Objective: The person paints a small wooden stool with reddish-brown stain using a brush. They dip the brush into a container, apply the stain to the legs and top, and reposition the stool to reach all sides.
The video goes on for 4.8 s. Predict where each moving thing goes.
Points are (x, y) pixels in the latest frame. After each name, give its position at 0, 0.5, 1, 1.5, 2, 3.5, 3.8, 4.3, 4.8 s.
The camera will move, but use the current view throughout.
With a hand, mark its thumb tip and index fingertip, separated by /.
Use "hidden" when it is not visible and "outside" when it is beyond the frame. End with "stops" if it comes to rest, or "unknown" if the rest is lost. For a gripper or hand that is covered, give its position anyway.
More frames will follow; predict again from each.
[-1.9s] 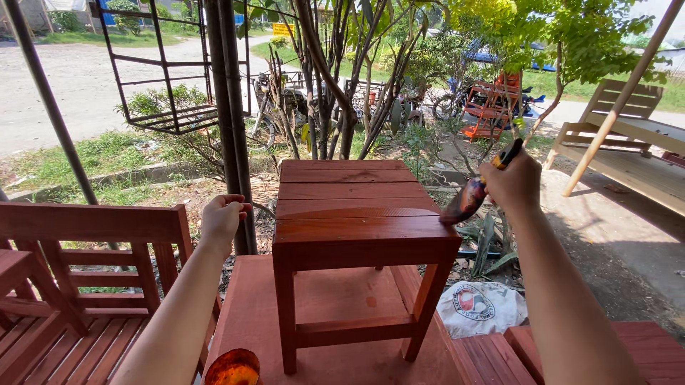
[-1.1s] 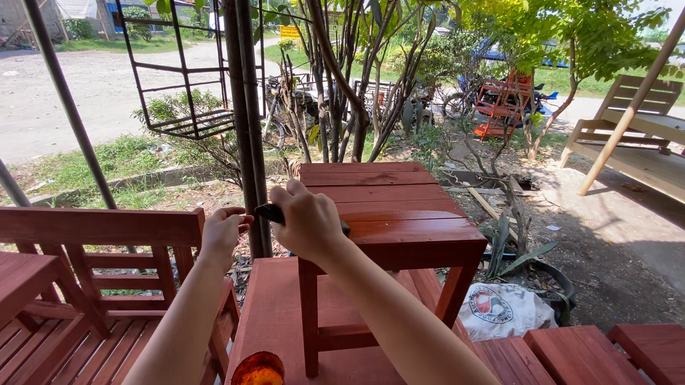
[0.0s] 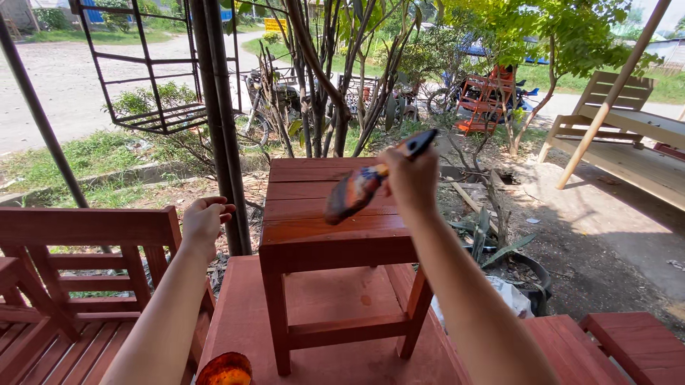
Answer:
paintbrush with black and yellow handle: (374, 176) (388, 202) (503, 185) (300, 183) (406, 184) (416, 183) (476, 181) (296, 188) (432, 193)
left hand: (219, 209)/(225, 201) (217, 210)/(223, 202) (220, 208)/(226, 201) (210, 203)/(217, 195) (215, 203)/(221, 195) (219, 202)/(226, 195) (216, 206)/(223, 197) (205, 209)/(212, 202) (210, 211)/(215, 204)
right hand: (386, 155)/(396, 155) (402, 180)/(409, 182) (514, 157)/(528, 160) (315, 157)/(321, 159) (419, 157)/(426, 158) (431, 160)/(437, 161) (484, 152)/(492, 156) (310, 161)/(318, 162) (448, 170)/(456, 171)

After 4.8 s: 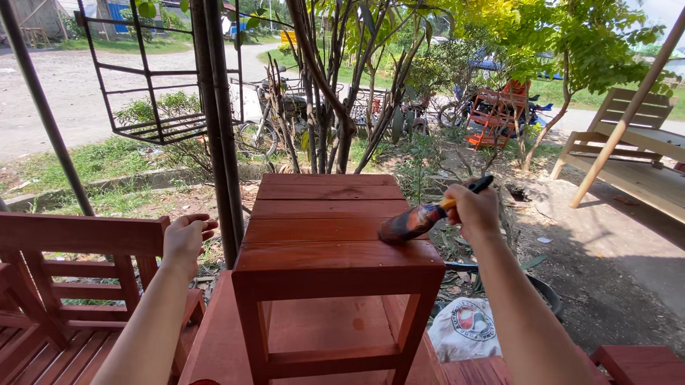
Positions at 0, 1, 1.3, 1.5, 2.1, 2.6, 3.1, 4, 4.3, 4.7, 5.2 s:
paintbrush with black and yellow handle: (431, 214) (282, 187) (333, 193) (394, 193) (398, 162) (327, 193) (469, 186) (346, 181) (425, 186) (392, 158) (299, 176)
left hand: (201, 224)/(208, 217) (211, 206)/(218, 200) (219, 207)/(225, 201) (218, 209)/(224, 203) (220, 203)/(226, 197) (221, 202)/(226, 197) (219, 203)/(224, 196) (218, 202)/(225, 197) (219, 198)/(224, 193) (223, 196)/(228, 191) (226, 192)/(230, 187)
right hand: (449, 190)/(457, 192) (294, 159)/(299, 163) (345, 170)/(349, 174) (405, 171)/(412, 172) (411, 138)/(417, 140) (339, 169)/(344, 172) (474, 162)/(482, 164) (352, 158)/(356, 162) (432, 158)/(438, 161) (400, 131)/(408, 133) (307, 150)/(312, 156)

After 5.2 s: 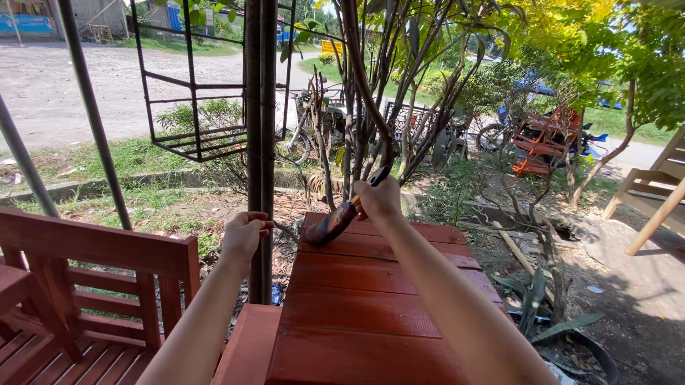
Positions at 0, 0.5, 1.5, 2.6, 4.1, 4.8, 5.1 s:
paintbrush with black and yellow handle: (346, 213) (446, 225) (331, 198) (423, 179) (478, 191) (336, 201) (422, 207)
right hand: (358, 184)/(362, 191) (456, 197)/(463, 204) (337, 173)/(343, 176) (436, 153)/(443, 157) (491, 160)/(498, 166) (349, 178)/(353, 187) (433, 184)/(436, 192)

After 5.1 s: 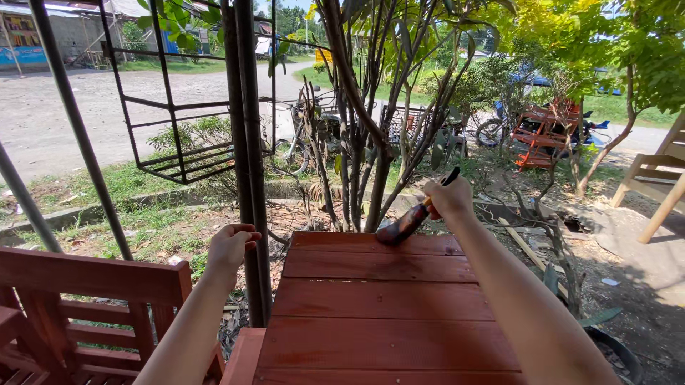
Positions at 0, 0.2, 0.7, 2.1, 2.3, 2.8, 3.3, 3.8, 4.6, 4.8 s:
paintbrush with black and yellow handle: (418, 213) (472, 220) (399, 198) (430, 205) (323, 221) (409, 234) (527, 237) (328, 232) (530, 232) (404, 222)
left hand: (247, 232)/(254, 226) (251, 239)/(258, 232) (252, 236)/(258, 230) (248, 240)/(254, 232) (247, 240)/(252, 232) (245, 243)/(252, 235) (235, 245)/(243, 236) (251, 243)/(257, 234) (250, 247)/(259, 239) (255, 248)/(264, 239)
right hand: (428, 188)/(432, 196) (484, 192)/(487, 199) (409, 173)/(417, 174) (444, 176)/(452, 178) (334, 192)/(341, 196) (427, 207)/(432, 214) (540, 209)/(548, 216) (341, 204)/(349, 205) (548, 196)/(558, 204) (420, 193)/(428, 198)

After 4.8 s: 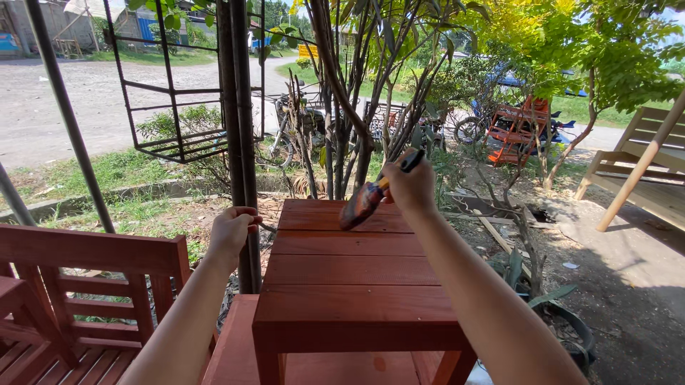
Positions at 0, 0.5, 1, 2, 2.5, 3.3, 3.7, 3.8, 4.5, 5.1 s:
paintbrush with black and yellow handle: (375, 192) (360, 217) (501, 212) (468, 230) (393, 210) (478, 239) (423, 219) (350, 226) (516, 258) (288, 264)
left hand: (248, 218)/(256, 211) (243, 222)/(250, 214) (244, 223)/(252, 216) (242, 222)/(249, 215) (221, 237)/(228, 228) (234, 240)/(241, 232) (236, 243)/(243, 234) (235, 245)/(242, 237) (235, 252)/(243, 244) (229, 257)/(236, 249)
right hand: (388, 168)/(394, 172) (373, 191)/(381, 195) (513, 184)/(521, 188) (485, 205)/(492, 206) (411, 184)/(418, 184) (495, 212)/(503, 214) (445, 191)/(457, 189) (371, 197)/(379, 199) (533, 226)/(543, 233) (307, 229)/(317, 235)

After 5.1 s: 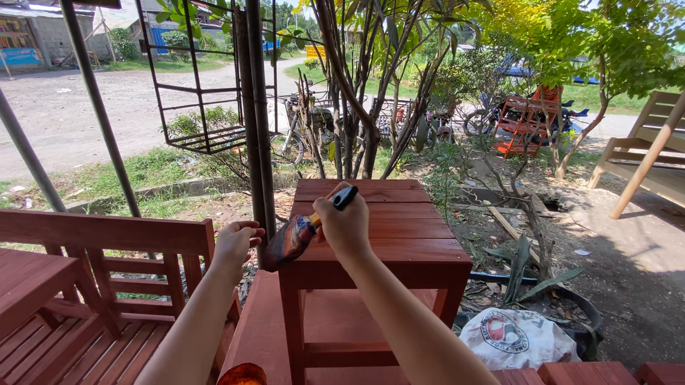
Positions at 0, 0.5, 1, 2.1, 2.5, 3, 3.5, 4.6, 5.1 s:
paintbrush with black and yellow handle: (304, 228) (442, 232) (542, 238) (452, 338) (469, 314) (506, 312) (513, 313) (457, 278) (428, 264)
small reddish-brown wooden stool: (370, 262) (370, 262) (370, 262) (374, 269) (382, 264) (365, 274) (366, 267) (332, 244) (286, 233)
left hand: (252, 231)/(258, 225) (272, 236)/(278, 232) (279, 236)/(287, 239) (283, 229)/(308, 235) (262, 242)/(282, 248) (307, 272)/(316, 245) (318, 274)/(330, 262) (291, 218)/(308, 219) (214, 209)/(237, 209)
right hand: (319, 199)/(327, 203) (459, 207)/(467, 210) (562, 208)/(574, 211) (474, 315)/(476, 322) (496, 289)/(495, 296) (537, 289)/(534, 297) (550, 289)/(544, 293) (488, 263)/(485, 269) (449, 253)/(451, 258)

